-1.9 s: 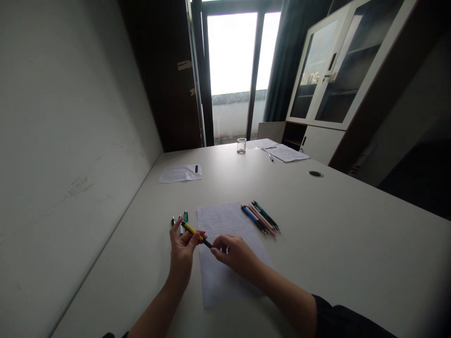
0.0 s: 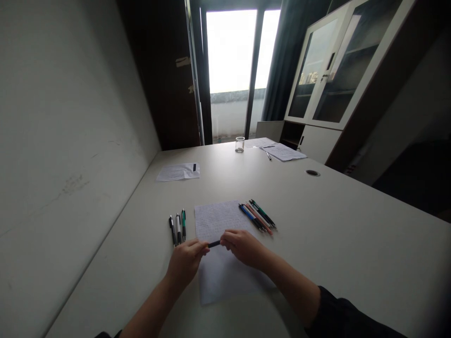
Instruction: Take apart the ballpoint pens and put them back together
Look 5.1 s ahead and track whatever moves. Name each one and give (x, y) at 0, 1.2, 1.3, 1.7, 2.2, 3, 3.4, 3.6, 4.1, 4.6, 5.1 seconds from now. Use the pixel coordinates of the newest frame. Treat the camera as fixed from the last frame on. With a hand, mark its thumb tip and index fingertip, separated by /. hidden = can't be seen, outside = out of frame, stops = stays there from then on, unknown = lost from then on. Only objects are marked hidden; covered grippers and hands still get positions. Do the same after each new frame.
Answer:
yellow pen barrel: (201, 247) (200, 246) (200, 246) (201, 246) (200, 246) (201, 245) hidden hidden hidden hidden (193, 242)
black pen grip sleeve: (214, 244) (213, 243) (213, 243) (214, 242) (213, 242) (212, 241) hidden hidden hidden hidden (201, 239)
silver pen tip cone: hidden hidden hidden hidden (221, 239) (220, 238) (220, 237) (220, 236) (216, 241) (213, 246) (209, 250)
left hand: (207, 248)/(212, 246) (206, 247)/(211, 245) (206, 247)/(211, 245) (206, 247)/(211, 245) (206, 247)/(210, 245) (206, 249)/(217, 237) (202, 250)/(217, 236) (202, 249)/(216, 235) (190, 239)/(201, 226) (188, 239)/(198, 226) (195, 244)/(203, 239)
right hand: (224, 241)/(223, 248) (220, 244)/(219, 239) (221, 242)/(220, 242) (220, 243)/(220, 241) (220, 243)/(219, 238) (221, 239)/(221, 238) (221, 238)/(221, 236) (222, 236)/(221, 235) (218, 242)/(214, 245) (215, 248)/(207, 249) (214, 237)/(212, 234)

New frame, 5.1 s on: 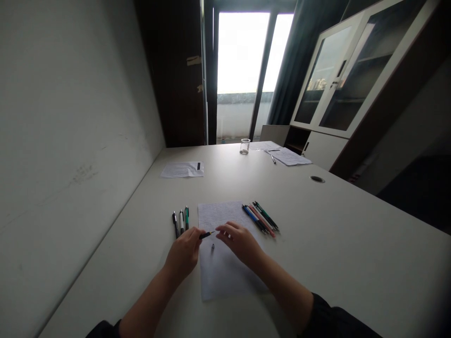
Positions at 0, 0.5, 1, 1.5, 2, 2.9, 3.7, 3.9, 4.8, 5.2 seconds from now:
small pen spring: (213, 233) (215, 234) (221, 228) (222, 228) (218, 246) stops
thin pen ink refill: hidden hidden (213, 231) (208, 223) (207, 223) (213, 233) (213, 237) (214, 237) (236, 232) (225, 245)
left hand: (198, 240)/(207, 236) (200, 242)/(212, 235) (196, 243)/(213, 232) (191, 240)/(206, 227) (191, 239)/(205, 226) (199, 241)/(212, 233) (207, 243)/(211, 239) stops
right hand: (218, 235)/(216, 232) (219, 234)/(217, 235) (222, 229)/(222, 231) (226, 228)/(226, 230) (221, 248)/(220, 250) (222, 233)/(221, 233) (221, 236)/(221, 240) (221, 235)/(221, 239) (241, 234)/(238, 235) (234, 263)/(230, 265)

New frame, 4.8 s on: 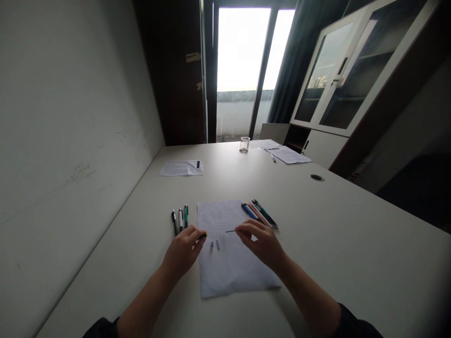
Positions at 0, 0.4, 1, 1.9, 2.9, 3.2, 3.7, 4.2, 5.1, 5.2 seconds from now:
yellow pen barrel: (195, 239) (196, 238) (202, 243) (213, 242) (226, 227) (216, 238) (215, 243) stops
black pen grip sleeve: (202, 237) (202, 235) (212, 241) (225, 243) (230, 238) (226, 243) stops
thin pen ink refill: (235, 230) (224, 242) (224, 248) stops
left hand: (203, 239)/(208, 236) (203, 238)/(208, 234) (208, 245)/(215, 237) (211, 245)/(214, 236) (204, 237)/(208, 228) (211, 244)/(213, 231) (214, 247)/(217, 242) stops
right hand: (240, 232)/(237, 233) (233, 260)/(229, 262) (231, 247)/(228, 244) (230, 246)/(226, 243) (229, 240)/(227, 238) (226, 246)/(223, 244) stops

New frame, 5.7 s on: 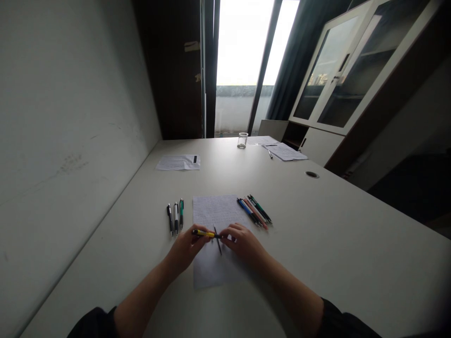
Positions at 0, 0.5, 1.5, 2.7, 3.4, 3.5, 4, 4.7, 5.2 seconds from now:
yellow pen barrel: (207, 234) (207, 234) (207, 233) (201, 227) (201, 228) (201, 228) (203, 230) (202, 230) (196, 225)
black pen grip sleeve: (218, 236) (218, 236) (217, 235) (212, 228) (212, 228) (212, 229) (218, 233) (223, 233) (230, 234)
left hand: (208, 239)/(209, 234) (208, 238)/(209, 234) (208, 238)/(208, 233) (202, 231)/(203, 226) (202, 231)/(203, 226) (202, 231)/(203, 227) (204, 235)/(205, 230) (203, 232)/(204, 229) (195, 225)/(196, 223)
right hand: (222, 239)/(219, 237) (223, 239)/(220, 238) (223, 238)/(223, 240) (225, 236)/(224, 236) (224, 239)/(223, 236) (224, 239)/(223, 234) (223, 236)/(221, 234) (225, 237)/(222, 233) (232, 237)/(230, 235)

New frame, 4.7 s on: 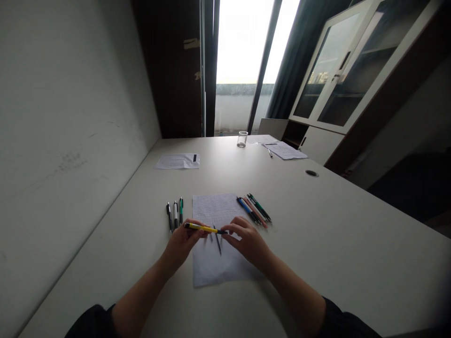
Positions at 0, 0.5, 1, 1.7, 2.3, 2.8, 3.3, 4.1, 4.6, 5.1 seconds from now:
yellow pen barrel: (202, 228) (196, 223) (196, 222) (200, 226) (208, 231) (213, 228) (237, 223) (240, 233) stops
left hand: (203, 230)/(203, 227) (195, 223)/(196, 222) (195, 223)/(196, 221) (198, 225)/(194, 221) (206, 233)/(206, 233) (205, 233)/(205, 234) (193, 223)/(196, 225) (174, 220)/(173, 224) (163, 220)/(162, 217) (161, 220)/(162, 215)
right hand: (224, 235)/(222, 232) (231, 236)/(229, 233) (234, 236)/(230, 233) (228, 234)/(226, 233) (225, 242)/(225, 244) (231, 238)/(232, 241) (249, 235)/(252, 240) (252, 236)/(256, 243) (254, 235)/(256, 242) (248, 241)/(252, 243)

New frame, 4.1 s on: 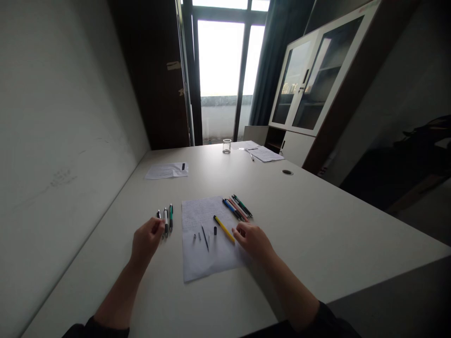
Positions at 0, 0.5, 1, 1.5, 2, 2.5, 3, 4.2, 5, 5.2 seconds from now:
yellow pen barrel: (224, 229) (224, 229) (224, 229) (223, 228) (225, 227) (217, 216) (201, 243) (194, 236) stops
left hand: (164, 223)/(163, 227) (154, 224)/(153, 222) (152, 225)/(153, 220) (154, 224)/(155, 221) (155, 225)/(157, 222) (167, 227)/(168, 222) (193, 250)/(198, 238) (187, 241)/(196, 234) stops
right hand: (235, 230)/(238, 236) (235, 229)/(238, 235) (231, 235)/(235, 237) (230, 237)/(235, 239) (233, 236)/(235, 237) (230, 226)/(231, 227) (216, 244)/(217, 243) (220, 233)/(217, 229) (217, 236)/(215, 233) (216, 237)/(214, 235)

